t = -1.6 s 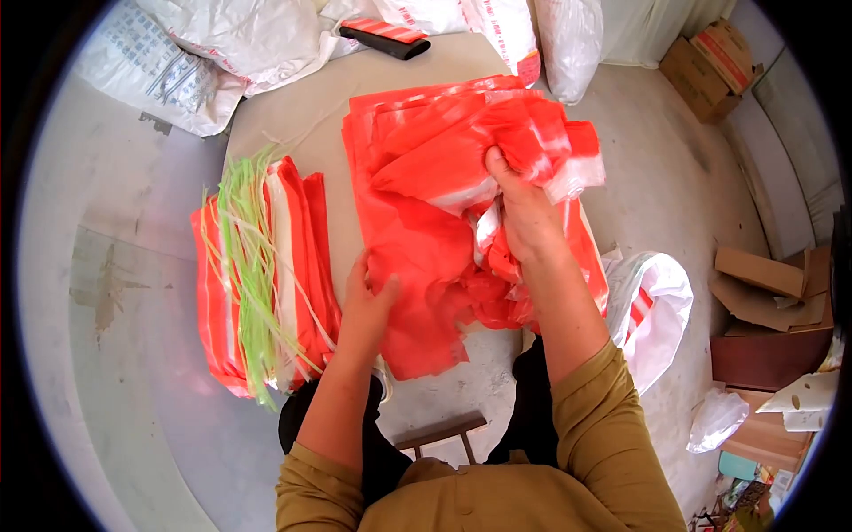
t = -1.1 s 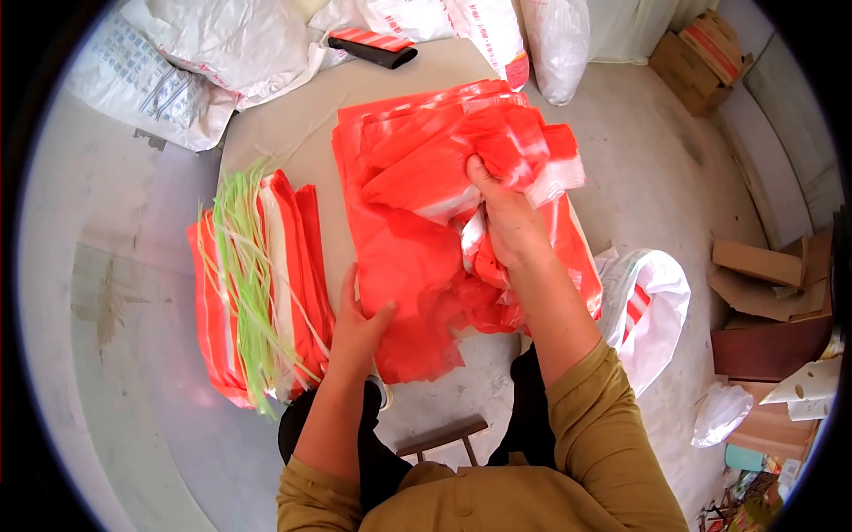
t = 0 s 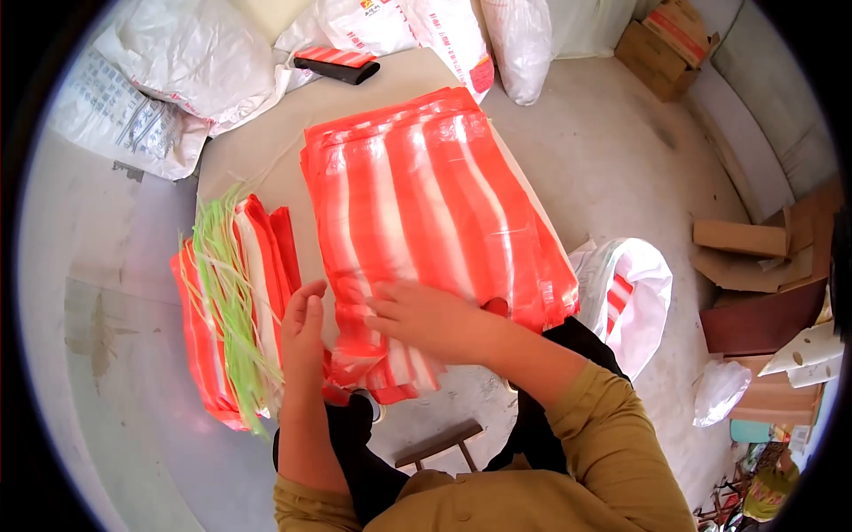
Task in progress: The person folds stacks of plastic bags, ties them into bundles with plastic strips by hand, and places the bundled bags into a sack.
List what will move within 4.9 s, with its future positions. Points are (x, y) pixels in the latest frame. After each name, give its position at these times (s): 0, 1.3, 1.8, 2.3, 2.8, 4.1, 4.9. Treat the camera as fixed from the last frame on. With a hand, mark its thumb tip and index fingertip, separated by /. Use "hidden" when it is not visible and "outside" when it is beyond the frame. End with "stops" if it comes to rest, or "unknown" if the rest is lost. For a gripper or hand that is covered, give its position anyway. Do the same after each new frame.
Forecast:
large stack of red and white striped plastic bags: (426, 239) (450, 232) (458, 231) (465, 230) (455, 228) (470, 229) (446, 223)
left hand: (314, 296)/(322, 282) (454, 319)/(468, 264) (474, 285)/(474, 239) (443, 212)/(449, 217) (414, 200)/(419, 206) (438, 209)/(423, 189) (383, 191)/(384, 188)
right hand: (401, 333)/(373, 317) (528, 252)/(536, 201) (531, 236)/(526, 195) (553, 196)/(538, 186) (519, 204)/(520, 184) (556, 172)/(521, 159) (510, 178)/(514, 159)

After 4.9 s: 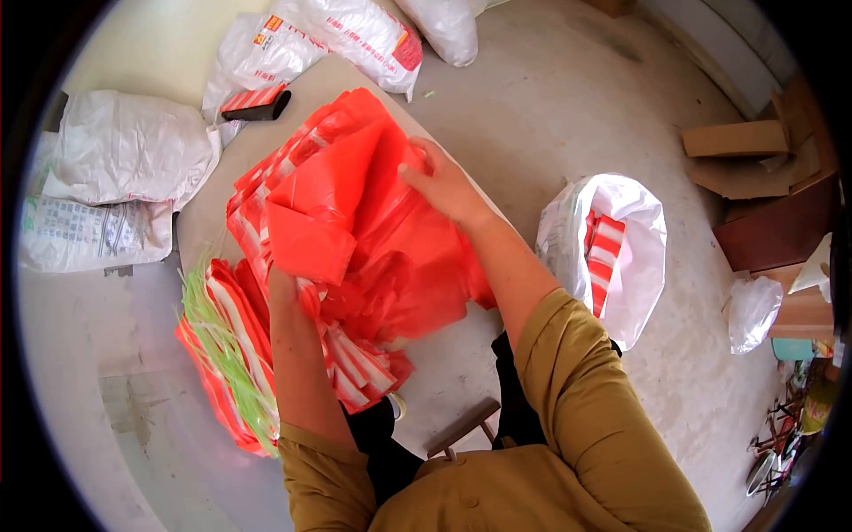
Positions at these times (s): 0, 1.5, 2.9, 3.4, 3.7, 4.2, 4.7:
large stack of red and white striped plastic bags: (357, 237) (362, 247) (346, 256) (340, 253) (338, 261) (323, 274) (315, 292)
left hand: (288, 231)/(297, 223) (284, 233)/(300, 224) (365, 344)/(347, 306) (345, 319)/(326, 283) (319, 328)/(304, 298) (287, 341)/(279, 320) (286, 362)/(287, 354)
right hand: (400, 170)/(411, 144) (414, 228)/(415, 263) (411, 286)/(389, 248) (367, 298)/(341, 265) (362, 304)/(336, 275) (346, 379)/(329, 361) (357, 363)/(338, 363)

